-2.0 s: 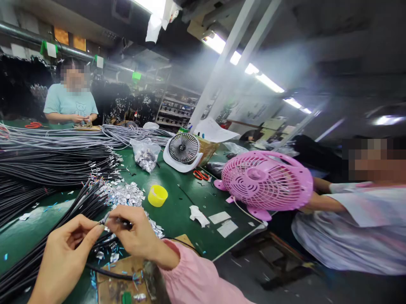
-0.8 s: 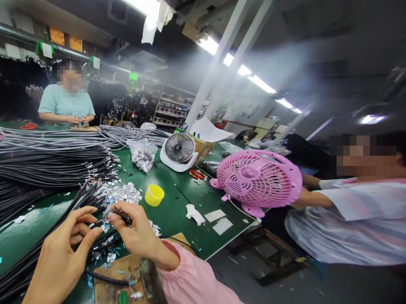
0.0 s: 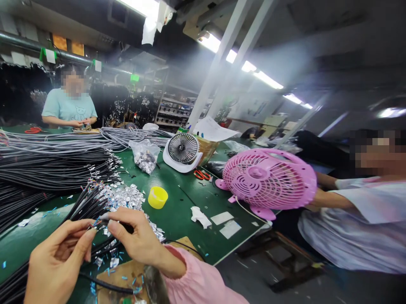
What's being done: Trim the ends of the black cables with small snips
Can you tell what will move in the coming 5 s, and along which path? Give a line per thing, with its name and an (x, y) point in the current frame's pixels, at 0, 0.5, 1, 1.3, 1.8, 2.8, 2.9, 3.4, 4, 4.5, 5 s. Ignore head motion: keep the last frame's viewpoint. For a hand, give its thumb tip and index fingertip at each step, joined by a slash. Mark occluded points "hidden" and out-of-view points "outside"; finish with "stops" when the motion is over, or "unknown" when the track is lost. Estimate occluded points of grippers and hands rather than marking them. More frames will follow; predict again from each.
small black snips: (124, 225) (126, 228) (127, 229) (127, 230) (119, 234) (114, 247) (115, 252) (131, 219) (130, 222) (132, 207) (129, 228)
black cable: (86, 229) (87, 230) (86, 232) (87, 235) (91, 239) (88, 243) (87, 247) (96, 237) (92, 233) (98, 238) (91, 230)
left hand: (100, 233)/(89, 227) (99, 230)/(94, 227) (97, 229)/(95, 231) (102, 225)/(80, 257) (108, 238)/(97, 252) (108, 244)/(96, 264) (109, 239)/(90, 272) (114, 232)/(100, 248) (98, 224)/(89, 251) (111, 233)/(105, 247) (100, 232)/(94, 237)
right hand: (104, 222)/(102, 241) (103, 223)/(103, 245) (103, 223)/(104, 241) (102, 227)/(101, 240) (102, 237)/(101, 240) (113, 241)/(98, 245) (109, 246)/(100, 254) (104, 232)/(115, 242) (109, 216)/(120, 233) (104, 220)/(115, 232) (106, 227)/(105, 226)

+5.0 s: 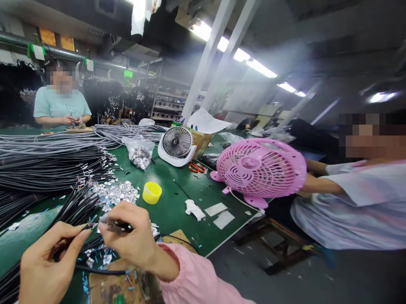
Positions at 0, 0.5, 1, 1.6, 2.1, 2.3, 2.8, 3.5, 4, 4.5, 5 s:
small black snips: (119, 225) (112, 233) (118, 214) (118, 222) (128, 220) (144, 194) (116, 218) (118, 220) (119, 225) (125, 220) (116, 242)
black cable: (81, 231) (84, 239) (82, 237) (81, 236) (78, 229) hidden hidden hidden hidden hidden hidden
black cable: hidden hidden hidden hidden hidden hidden hidden (82, 227) (83, 229) (83, 231) (90, 251)
left hand: (90, 232)/(85, 237) (96, 235)/(94, 243) (95, 235)/(90, 244) (93, 236)/(90, 242) (85, 217)/(83, 227) (93, 225)/(95, 226) (92, 214)/(90, 199) (90, 226)/(88, 227) (93, 229)/(89, 233) (94, 217)/(80, 252) (107, 242)/(110, 264)
right hand: (95, 227)/(95, 225) (100, 226)/(96, 226) (102, 221)/(110, 230) (101, 230)/(102, 232) (111, 216)/(109, 225) (129, 187)/(123, 206) (107, 216)/(99, 216) (99, 217)/(95, 226) (95, 225)/(94, 235) (100, 219)/(102, 227) (110, 248)/(111, 256)

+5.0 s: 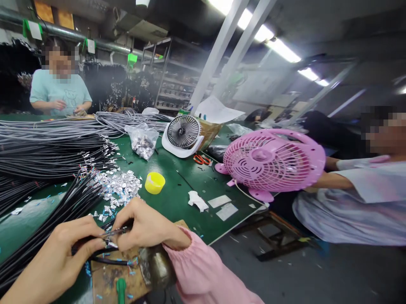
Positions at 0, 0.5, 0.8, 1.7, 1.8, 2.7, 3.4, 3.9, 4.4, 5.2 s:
small black snips: (118, 231) (112, 235) (124, 212) (122, 214) (122, 213) (117, 222) (121, 216) stops
black cable: (92, 239) (84, 229) (91, 225) (87, 219) (88, 220) (84, 221) (82, 219) (85, 219) (84, 219) (78, 225)
left hand: (108, 231)/(111, 252) (104, 220)/(84, 249) (111, 233)/(101, 244) (102, 214)/(93, 237) (105, 214)/(98, 239) (100, 218)/(96, 214) (95, 222)/(90, 215) (101, 225)/(92, 216) (103, 220)/(97, 215) (88, 213)/(71, 245)
right hand: (112, 236)/(112, 243) (109, 222)/(98, 222) (104, 213)/(105, 220) (100, 209)/(96, 216) (100, 210)/(98, 214) (100, 224)/(108, 233) (97, 213)/(97, 226) (98, 217)/(98, 222) (102, 216)/(99, 219) (98, 218)/(96, 224)

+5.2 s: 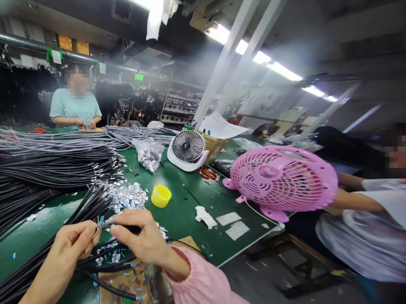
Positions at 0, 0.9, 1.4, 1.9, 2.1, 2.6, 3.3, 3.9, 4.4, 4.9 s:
small black snips: (130, 229) (129, 209) (149, 208) (134, 209) (136, 214) (124, 240) (136, 232) (134, 218) (169, 197) (130, 230)
black cable: (93, 231) (100, 233) (98, 237) (102, 238) (104, 235) (97, 236) (106, 235) (104, 240) (98, 245) (98, 250)
left hand: (104, 220)/(83, 251) (117, 231)/(107, 239) (104, 229)/(90, 260) (116, 235)/(107, 247) (119, 236)/(108, 251) (104, 231)/(100, 250) (123, 231)/(95, 261) (116, 236)/(103, 263) (109, 238)/(103, 250) (106, 243)/(93, 273)
right hand: (109, 226)/(105, 233) (105, 222)/(119, 235) (127, 205)/(131, 219) (111, 227)/(121, 236) (111, 226)/(121, 238) (108, 235)/(112, 242) (115, 230)/(129, 244) (106, 231)/(120, 244) (142, 193)/(142, 212) (106, 245)/(112, 254)

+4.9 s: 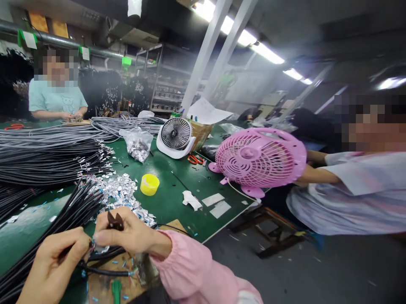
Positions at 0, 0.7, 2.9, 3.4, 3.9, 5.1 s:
small black snips: (115, 222) (113, 212) (118, 222) stops
black cable: (82, 246) (77, 237) (82, 228) (82, 228) (81, 230) (74, 231)
left hand: (91, 238)/(79, 268) (82, 227)/(66, 256) unknown
right hand: (89, 241)/(98, 247) (86, 215)/(97, 222) (89, 227)/(93, 233) (90, 226)/(93, 231) (90, 229)/(93, 230) (96, 225)/(89, 223)

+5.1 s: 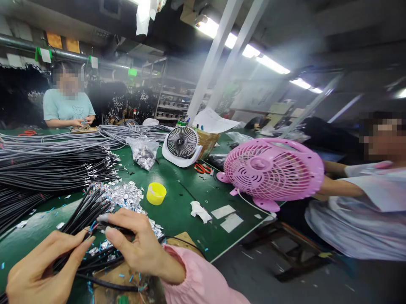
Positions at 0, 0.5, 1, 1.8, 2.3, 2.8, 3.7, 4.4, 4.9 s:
small black snips: (124, 231) (124, 234) (126, 234) (128, 229) (110, 246) (106, 218) (113, 230) (130, 193) (118, 208)
right hand: (104, 233)/(97, 230) (101, 234)/(98, 242) (105, 235)/(99, 235) (103, 235)/(101, 233) (90, 242)/(90, 247) (75, 235)/(90, 242) (87, 235)/(91, 240) (104, 205)/(115, 217) (94, 215)/(102, 224)

